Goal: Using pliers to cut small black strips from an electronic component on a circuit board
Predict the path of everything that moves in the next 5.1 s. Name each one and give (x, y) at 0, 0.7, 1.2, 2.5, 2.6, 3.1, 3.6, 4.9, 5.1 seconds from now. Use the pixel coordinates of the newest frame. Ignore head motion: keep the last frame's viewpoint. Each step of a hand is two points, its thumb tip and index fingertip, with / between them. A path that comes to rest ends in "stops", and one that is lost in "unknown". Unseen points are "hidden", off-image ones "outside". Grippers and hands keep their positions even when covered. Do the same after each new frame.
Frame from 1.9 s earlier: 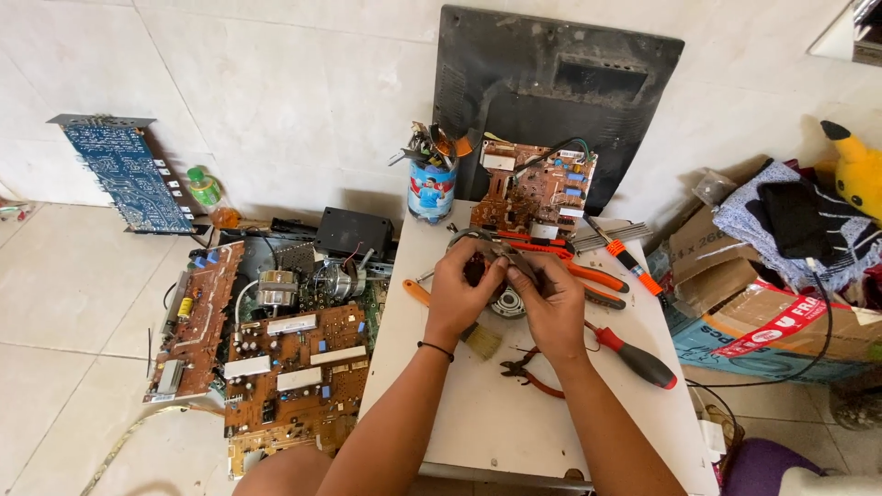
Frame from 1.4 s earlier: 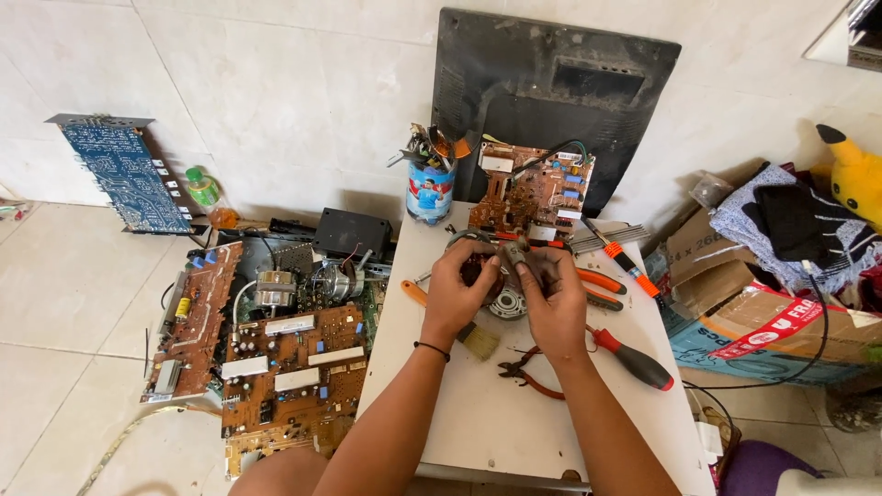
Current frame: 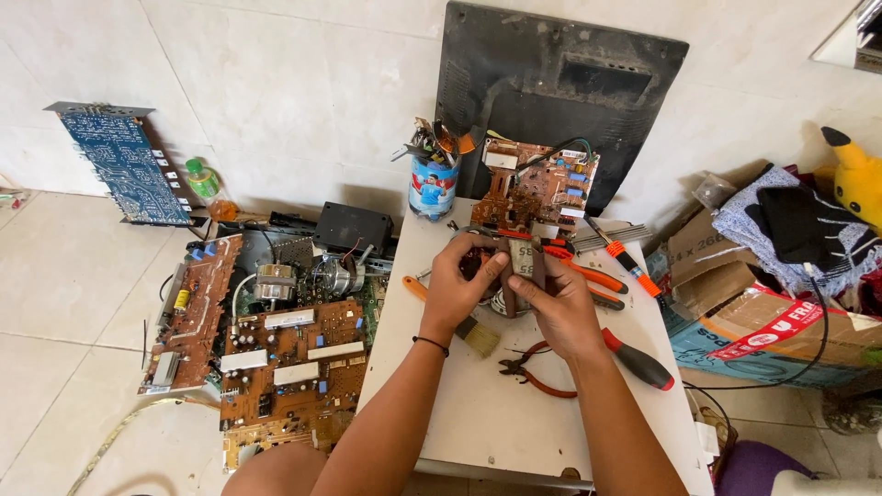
copper-wound motor stator with lead wires: (477, 263) (474, 267) (472, 268) (472, 263) (473, 268) (471, 268) (470, 264) (460, 259) (452, 258)
folded brown sandpaper: (522, 269) (493, 284) (494, 280) (482, 292) (498, 278) (489, 279) (481, 287) (532, 271) (532, 274)
left hand: (504, 251)/(496, 245) (466, 246)/(491, 257) (461, 240)/(490, 249) (461, 238)/(488, 248) (463, 244)/(486, 250) (462, 242)/(488, 250) (461, 238)/(486, 249) (440, 230)/(472, 235) (425, 229)/(459, 233)
right hand: (503, 271)/(526, 284) (516, 283)/(489, 261) (519, 279)/(491, 258) (513, 291)/(476, 277) (524, 277)/(495, 255) (518, 280)/(488, 257) (514, 286)/(478, 270) (517, 262)/(523, 253) (513, 271)/(519, 267)

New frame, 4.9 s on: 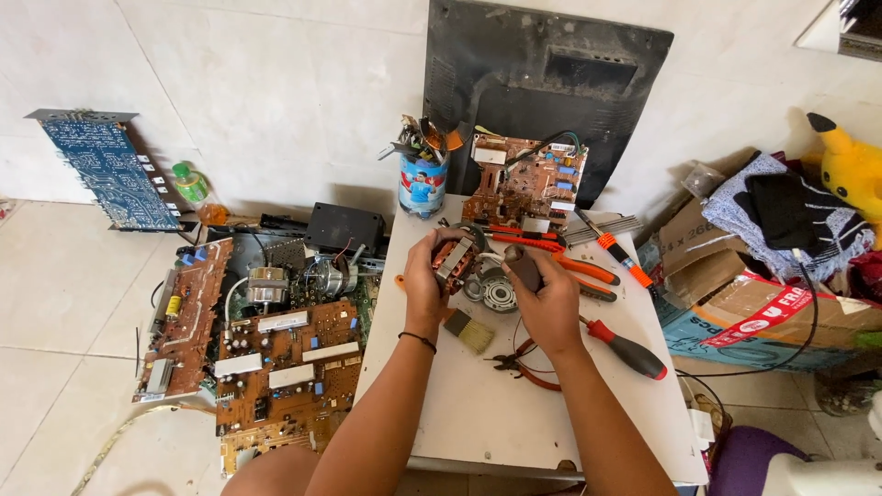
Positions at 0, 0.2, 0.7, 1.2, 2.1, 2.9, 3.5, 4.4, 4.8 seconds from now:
copper-wound motor stator with lead wires: (452, 259) (444, 258) (384, 245) (402, 245) (411, 234) (428, 242) stops
folded brown sandpaper: (524, 269) (525, 271) (542, 266) (545, 227) (562, 236) (560, 239) (581, 234) (633, 235) (576, 235)
left hand: (431, 230)/(464, 235) (417, 229)/(451, 233) (345, 222)/(381, 213) (368, 216)/(401, 216) (417, 220)/(410, 201) (522, 281)/(515, 268) (559, 303)/(554, 296) (492, 243)/(501, 261) (503, 260)/(505, 279)
right hand: (509, 260)/(514, 251) (505, 269)/(511, 265) (526, 262)/(524, 271) (522, 219)/(525, 244) (537, 231)/(530, 240) (538, 233)/(532, 242) (558, 225)/(545, 253) (606, 220)/(607, 237) (542, 230)/(547, 250)

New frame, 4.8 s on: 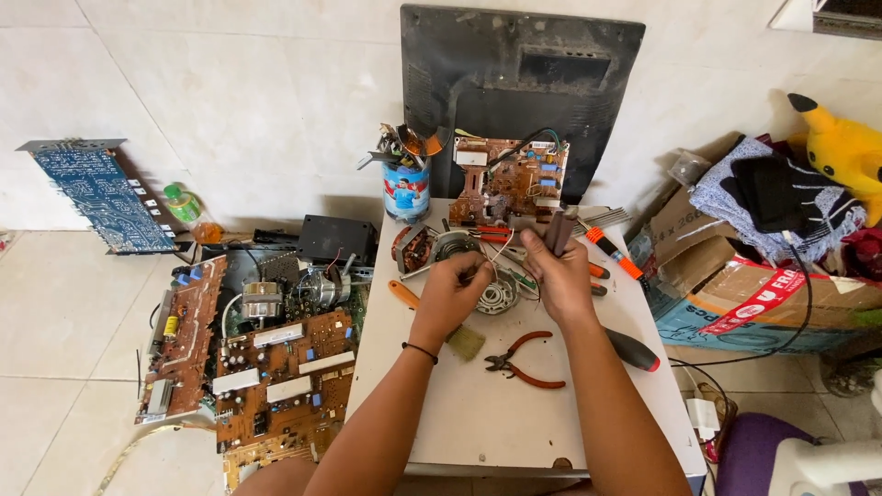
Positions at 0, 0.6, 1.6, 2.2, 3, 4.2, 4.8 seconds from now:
folded brown sandpaper: (558, 233) (538, 241) (525, 241) (492, 253) (518, 244) (503, 247) (501, 249)
left hand: (488, 262)/(491, 281) (490, 263)/(494, 269) (465, 247)/(467, 246) (470, 253)/(475, 250) (471, 248)/(473, 245) (478, 255)/(479, 250) (479, 255)/(482, 248)
right hand: (524, 230)/(531, 250) (504, 247)/(505, 244) (530, 235)/(510, 233) (493, 255)/(489, 237) (516, 241)/(517, 240) (499, 244)/(503, 250) (493, 247)/(499, 253)

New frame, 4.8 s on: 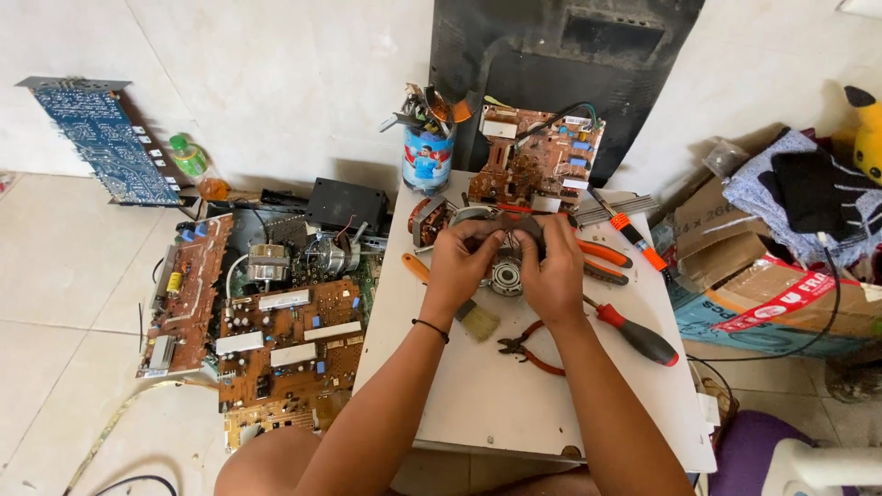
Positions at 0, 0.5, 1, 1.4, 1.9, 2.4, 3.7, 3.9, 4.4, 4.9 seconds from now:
folded brown sandpaper: (524, 227) (528, 227) (545, 223) (544, 231) (524, 231) (532, 239) (537, 235) (533, 240) (547, 231) (541, 235)
right hand: (515, 225)/(521, 231) (521, 220)/(525, 225) (539, 222)/(534, 226) (551, 220)/(541, 223) (517, 235)/(517, 227) (539, 227)/(523, 229) (526, 229)/(529, 237) (521, 226)/(523, 235) (540, 224)/(535, 231) (537, 228)/(534, 223)

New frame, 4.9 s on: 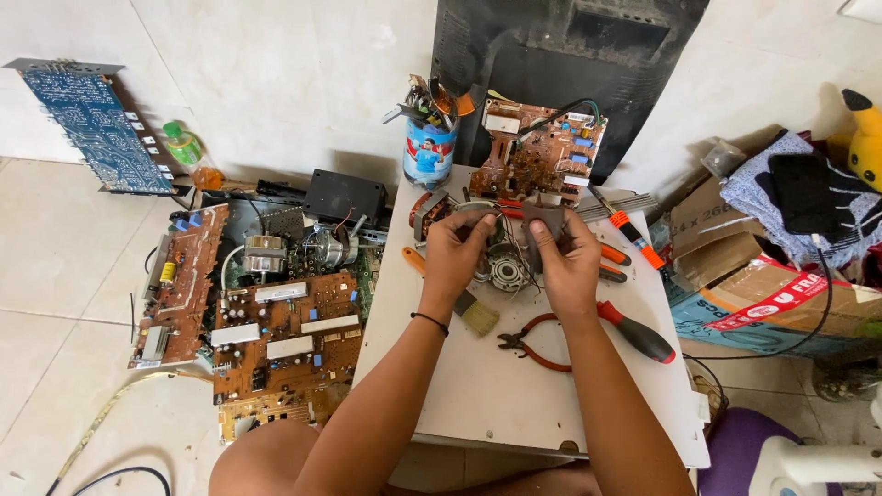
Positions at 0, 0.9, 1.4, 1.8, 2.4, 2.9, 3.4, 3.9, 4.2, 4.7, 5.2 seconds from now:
folded brown sandpaper: (543, 229) (540, 234) (555, 224) (522, 236) (568, 225) (548, 228) (524, 236) (543, 234) (529, 237) (539, 233) (532, 235)
left hand: (485, 216)/(492, 216) (502, 227)/(510, 230) (489, 220)/(498, 223) (489, 222)/(499, 225) (496, 224)/(503, 229) (492, 219)/(494, 218) (498, 224)/(500, 220) (508, 231)/(506, 227) (504, 233)/(503, 229) (495, 224)/(498, 218) (503, 230)/(503, 225)
right hand: (539, 222)/(535, 216) (528, 221)/(527, 223) (547, 219)/(545, 227) (517, 239)/(511, 225) (557, 212)/(558, 215) (541, 223)/(536, 226) (516, 239)/(512, 230) (531, 225)/(530, 219) (524, 225)/(519, 217) (533, 230)/(529, 229) (521, 231)/(520, 226)

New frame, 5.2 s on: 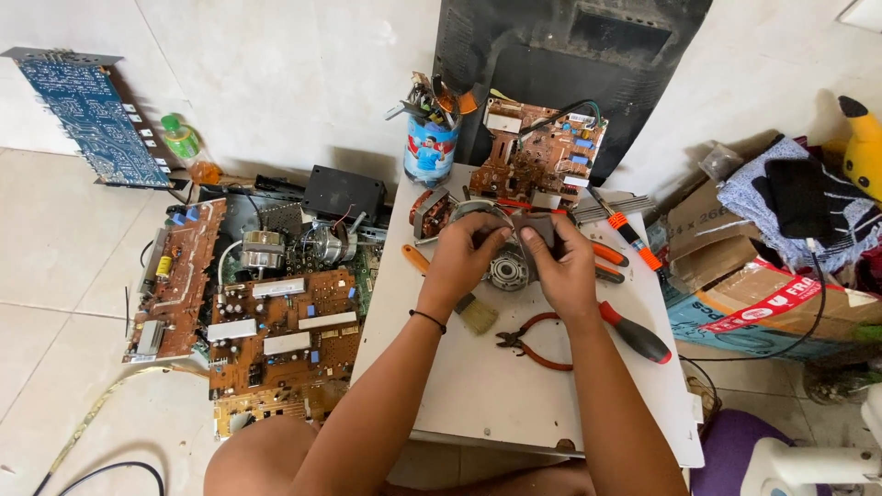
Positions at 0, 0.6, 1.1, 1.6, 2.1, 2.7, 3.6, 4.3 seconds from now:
folded brown sandpaper: (535, 234) (522, 238) (545, 232) (547, 235) (540, 238) (533, 234) (539, 231) (563, 235)
left hand: (505, 228)/(505, 224) (505, 232)/(505, 228) (506, 232)/(505, 230) (495, 222)/(499, 218) (490, 221)/(506, 207) (503, 235)/(520, 203) (501, 232)/(505, 228) (483, 217)/(489, 216)
right hand: (523, 230)/(522, 225) (523, 228)/(520, 225) (544, 220)/(544, 218) (552, 222)/(540, 210) (535, 228)/(533, 211) (522, 232)/(525, 227) (525, 229)/(527, 220) (556, 238)/(579, 222)

